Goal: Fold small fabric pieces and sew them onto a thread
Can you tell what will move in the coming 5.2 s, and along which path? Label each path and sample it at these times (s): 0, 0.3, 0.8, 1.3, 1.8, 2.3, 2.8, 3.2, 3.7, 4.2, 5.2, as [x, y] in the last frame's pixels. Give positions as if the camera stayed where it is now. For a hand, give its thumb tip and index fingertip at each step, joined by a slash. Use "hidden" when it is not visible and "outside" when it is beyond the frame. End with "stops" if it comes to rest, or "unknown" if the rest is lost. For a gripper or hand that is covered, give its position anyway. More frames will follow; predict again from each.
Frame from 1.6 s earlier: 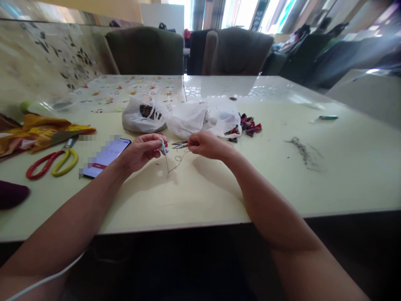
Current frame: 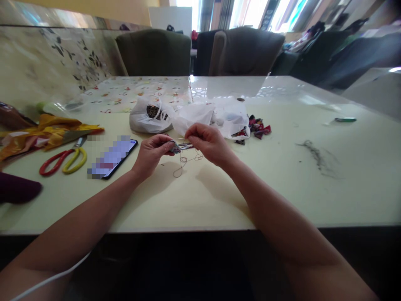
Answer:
small blue patterned fabric piece: [175, 149] [176, 149] [175, 148] [176, 149] [173, 146] [172, 148] [175, 143] [170, 152] [168, 154] [166, 153] [162, 151]
needle with long thread: [182, 165] [182, 165] [182, 164] [182, 164] [186, 164] [191, 162] [215, 153] stops
left hand: [177, 143]/[173, 142] [177, 143]/[173, 142] [177, 143]/[173, 142] [177, 143]/[172, 143] [174, 140]/[169, 140] [174, 142]/[170, 142] [168, 135]/[175, 134] [165, 130]/[174, 143] [156, 129]/[171, 144] [160, 127]/[171, 143] [156, 130]/[168, 145]
right hand: [189, 139]/[188, 141] [187, 145]/[185, 149] [190, 146]/[186, 150] [184, 145]/[184, 149] [186, 142]/[187, 146] [176, 147]/[177, 149] [178, 142]/[182, 151] [175, 149]/[176, 155] [173, 151]/[173, 156] [174, 152]/[173, 158] [172, 155]/[164, 154]

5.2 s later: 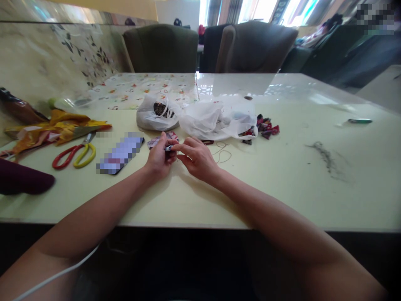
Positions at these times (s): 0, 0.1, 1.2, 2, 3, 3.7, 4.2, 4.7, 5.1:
small blue patterned fabric piece: [169, 148] [169, 148] [180, 146] [175, 142] [123, 127] [172, 136] [192, 144] [194, 146] [198, 156]
needle with long thread: [222, 154] [222, 154] [222, 154] [190, 162] [250, 163] [283, 173] stops
white stuffing tuft: hidden hidden hidden hidden hidden hidden hidden [228, 121] [205, 139]
left hand: [163, 127]/[174, 143] [164, 129]/[174, 143] [178, 133]/[184, 144] [171, 134]/[176, 135] [117, 123]/[117, 122] [167, 130]/[171, 131] [187, 137]/[193, 139] [191, 139]/[197, 141] [205, 144]/[203, 135]
right hand: [178, 153]/[171, 151] [179, 153]/[171, 151] [183, 152]/[183, 158] [193, 138]/[186, 134] [305, 152]/[307, 157] [246, 134]/[237, 134] [221, 124]/[215, 122] [229, 121]/[232, 120] [212, 138]/[209, 138]

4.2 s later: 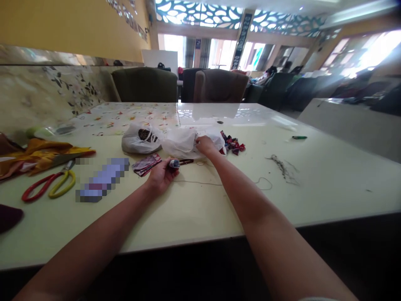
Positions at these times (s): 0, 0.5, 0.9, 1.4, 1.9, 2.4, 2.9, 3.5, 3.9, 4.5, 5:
small blue patterned fabric piece: [174, 165] [176, 166] [180, 175] [178, 173] [177, 170] [176, 168] [183, 174] [176, 167] [176, 167] [176, 168] [182, 166]
white stuffing tuft: hidden [203, 144] [184, 159] [184, 164] [182, 163] [176, 160] [182, 164] [185, 158] [182, 163] [178, 164] hidden
left hand: [170, 159]/[174, 160] [173, 160]/[178, 162] [185, 164]/[183, 156] [184, 164]/[180, 165] [181, 160]/[178, 163] [181, 158]/[177, 162] [185, 165]/[187, 167] [172, 161]/[178, 162] [172, 160]/[178, 163] [174, 160]/[180, 163] [181, 161]/[181, 160]
right hand: [199, 146]/[195, 144] [204, 143]/[206, 143] [190, 158]/[189, 158] [190, 159]/[190, 157] [198, 147]/[197, 142] [197, 149]/[198, 148] [183, 166]/[178, 165] [189, 158]/[189, 157] [188, 163]/[186, 166] [182, 169]/[182, 164] [185, 166]/[186, 167]

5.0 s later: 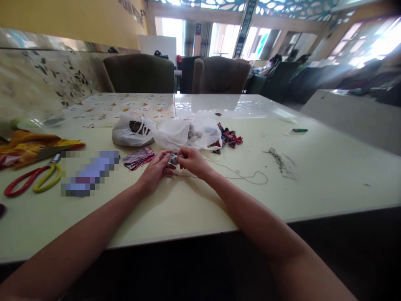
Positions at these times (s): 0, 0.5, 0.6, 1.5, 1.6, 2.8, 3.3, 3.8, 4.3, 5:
small blue patterned fabric piece: [174, 159] [173, 156] [173, 157] [167, 157] [167, 158] [163, 160] [164, 157] [165, 156] [158, 155] [156, 156]
left hand: [172, 154]/[173, 153] [174, 159]/[171, 158] [173, 160]/[170, 159] [166, 158]/[160, 157] [168, 158]/[161, 156] [159, 151]/[162, 154] [160, 152]/[164, 153] [162, 152]/[167, 151] [153, 148]/[156, 151] [153, 149]/[156, 151]
right hand: [178, 160]/[178, 160] [177, 159]/[180, 160] [176, 159]/[179, 160] [172, 156]/[173, 156] [171, 156]/[172, 157] [172, 159]/[166, 158] [172, 161]/[165, 158] [171, 162]/[166, 159] [178, 165]/[177, 168] [199, 138]/[195, 141]

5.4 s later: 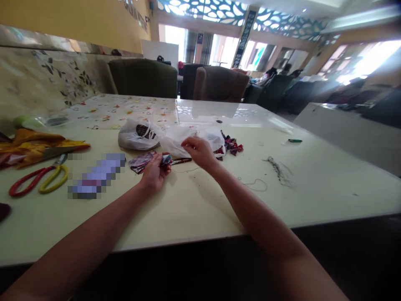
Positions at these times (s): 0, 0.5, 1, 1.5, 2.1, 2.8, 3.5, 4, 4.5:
small blue patterned fabric piece: [166, 161] [174, 157] [172, 158] [174, 159] [171, 161] [171, 165] [166, 162] stops
left hand: [163, 153]/[167, 154] [177, 157]/[178, 157] [180, 160]/[174, 164] [176, 157]/[179, 159] [164, 155]/[172, 157] [167, 157]/[174, 158] [164, 154]/[165, 159] stops
right hand: [185, 147]/[181, 147] [177, 161]/[175, 167] [177, 165]/[172, 166] [175, 168]/[168, 164] [174, 170]/[167, 164] [175, 170]/[171, 170] [203, 146]/[199, 147] [200, 140]/[198, 137] [203, 134]/[203, 137]

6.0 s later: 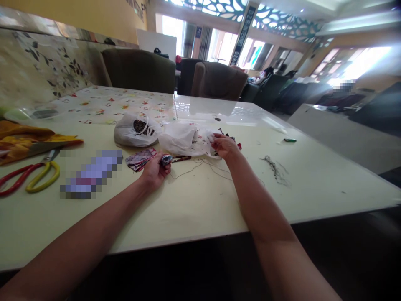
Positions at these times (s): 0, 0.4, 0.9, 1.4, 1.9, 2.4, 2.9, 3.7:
white stuffing tuft: [212, 138] [214, 137] [182, 152] [175, 159] [172, 158] [169, 159] [172, 161] [167, 158]
left hand: [163, 151]/[167, 156] [163, 152]/[167, 156] [163, 153]/[169, 155] [168, 153]/[173, 156] [167, 154]/[169, 155] [167, 153]/[171, 156] [171, 155]/[173, 158] [163, 151]/[166, 154]
right hand: [212, 141]/[214, 135] [217, 142]/[216, 134] [187, 153]/[183, 149] [185, 158]/[176, 158] [179, 159]/[174, 156] [175, 159]/[173, 165] [180, 158]/[176, 158] [175, 160]/[167, 157]

